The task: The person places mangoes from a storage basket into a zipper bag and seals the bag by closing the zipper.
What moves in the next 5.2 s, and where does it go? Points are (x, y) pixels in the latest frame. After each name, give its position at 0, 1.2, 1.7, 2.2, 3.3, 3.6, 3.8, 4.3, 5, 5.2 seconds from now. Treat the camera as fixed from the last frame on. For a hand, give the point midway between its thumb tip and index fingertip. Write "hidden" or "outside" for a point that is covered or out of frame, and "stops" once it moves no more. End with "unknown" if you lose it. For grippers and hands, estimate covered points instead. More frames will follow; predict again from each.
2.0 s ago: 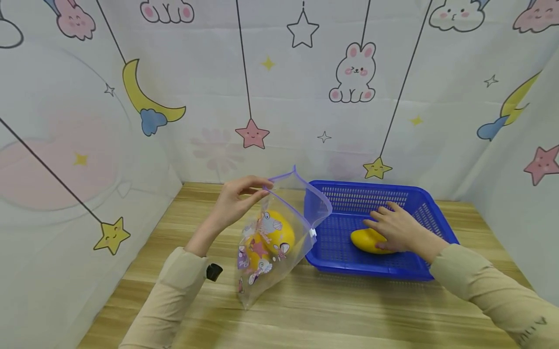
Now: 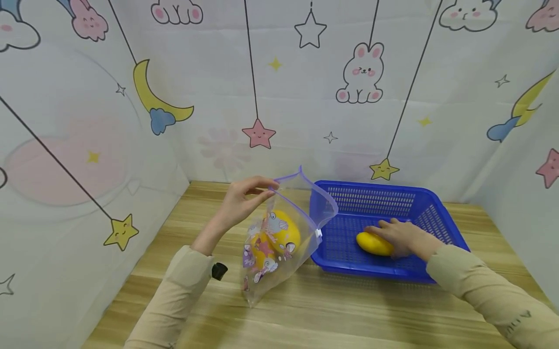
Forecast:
yellow mango: (376, 243) (376, 243) (371, 241) (369, 238) (373, 227) (375, 224) (377, 222) (381, 216) (380, 206) (381, 202)
right hand: (371, 242) (371, 240) (366, 238) (362, 236) (366, 227) (367, 224) (368, 222) (371, 214) (375, 201) (377, 196)

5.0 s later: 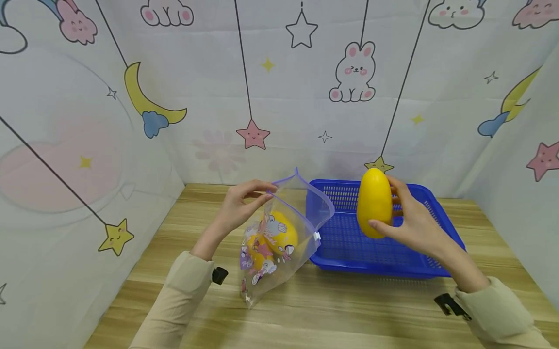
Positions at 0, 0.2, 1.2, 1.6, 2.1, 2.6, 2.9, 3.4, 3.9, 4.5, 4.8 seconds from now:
yellow mango: (375, 204) (375, 200) (360, 180) (341, 178) (325, 185) (314, 192) (308, 198) (303, 210) (302, 214) (287, 246) (287, 246)
right hand: (369, 199) (371, 194) (358, 174) (341, 171) (328, 172) (315, 175) (307, 179) (298, 189) (296, 191) (304, 195) (309, 189)

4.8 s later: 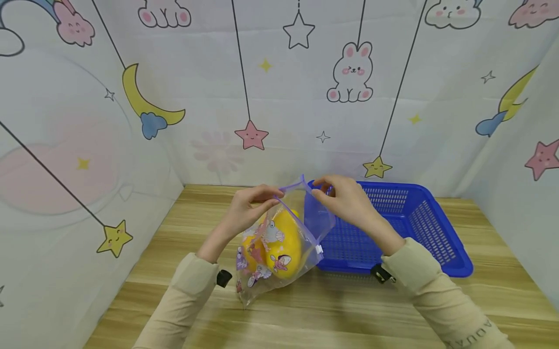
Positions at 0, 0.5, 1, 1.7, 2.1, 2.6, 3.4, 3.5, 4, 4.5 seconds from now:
left hand: (275, 200) (275, 200) (273, 200) (273, 200) (273, 201) (274, 203) (273, 219) (273, 222) (279, 236) (291, 247)
right hand: (307, 190) (307, 183) (302, 181) (295, 183) stops

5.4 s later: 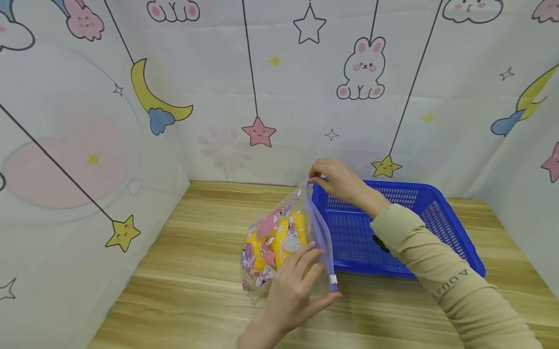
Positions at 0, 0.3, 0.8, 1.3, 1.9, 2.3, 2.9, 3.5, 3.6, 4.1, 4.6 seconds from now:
yellow mango: (291, 240) (291, 241) (291, 243) (290, 243) (288, 239) (288, 237) (284, 233) (279, 235) (278, 235) (272, 236) (267, 235)
clear cartoon-printed zipper bag: (288, 241) (289, 242) (289, 241) (287, 241) (285, 238) (284, 236) (283, 231) (279, 230) (278, 230) (274, 229) (271, 227)
left hand: (325, 281) (323, 275) (315, 271) (309, 270) (298, 264) (290, 261) (267, 252) (254, 246) (252, 245) (239, 239) (230, 230)
right hand: (305, 180) (305, 180) (305, 178) (305, 178) (308, 176) (311, 177) (316, 179) (316, 182) (315, 183) (316, 187) (317, 190)

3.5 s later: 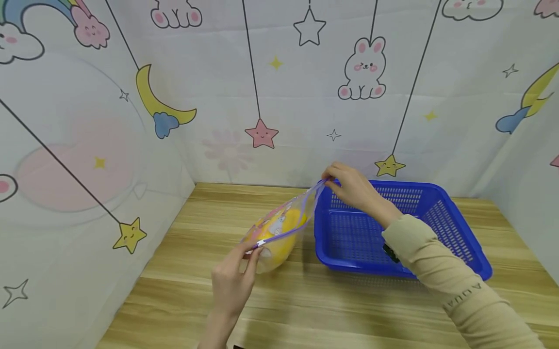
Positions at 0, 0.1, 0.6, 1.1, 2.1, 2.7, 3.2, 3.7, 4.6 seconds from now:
yellow mango: (281, 236) (280, 235) (275, 235) (270, 235) (259, 231) (257, 230) (258, 230) (249, 233) (249, 233)
clear cartoon-printed zipper bag: (281, 231) (280, 231) (277, 229) (273, 228) stops
left hand: (256, 246) (255, 245) (242, 239) (233, 230) (209, 216) (209, 215) (213, 214) stops
right hand: (318, 182) (318, 183) (319, 187) (319, 190) (319, 203) (322, 207) (324, 208) (316, 207) (285, 210)

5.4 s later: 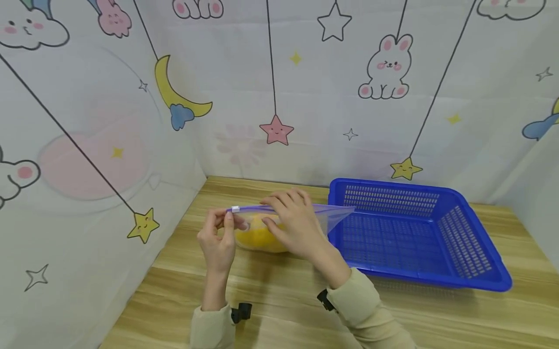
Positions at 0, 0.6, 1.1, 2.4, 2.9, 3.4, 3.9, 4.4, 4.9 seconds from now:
right hand: (257, 210) (236, 210) (228, 209) (232, 210) (233, 210) (235, 210) (240, 209) (242, 209) (245, 209)

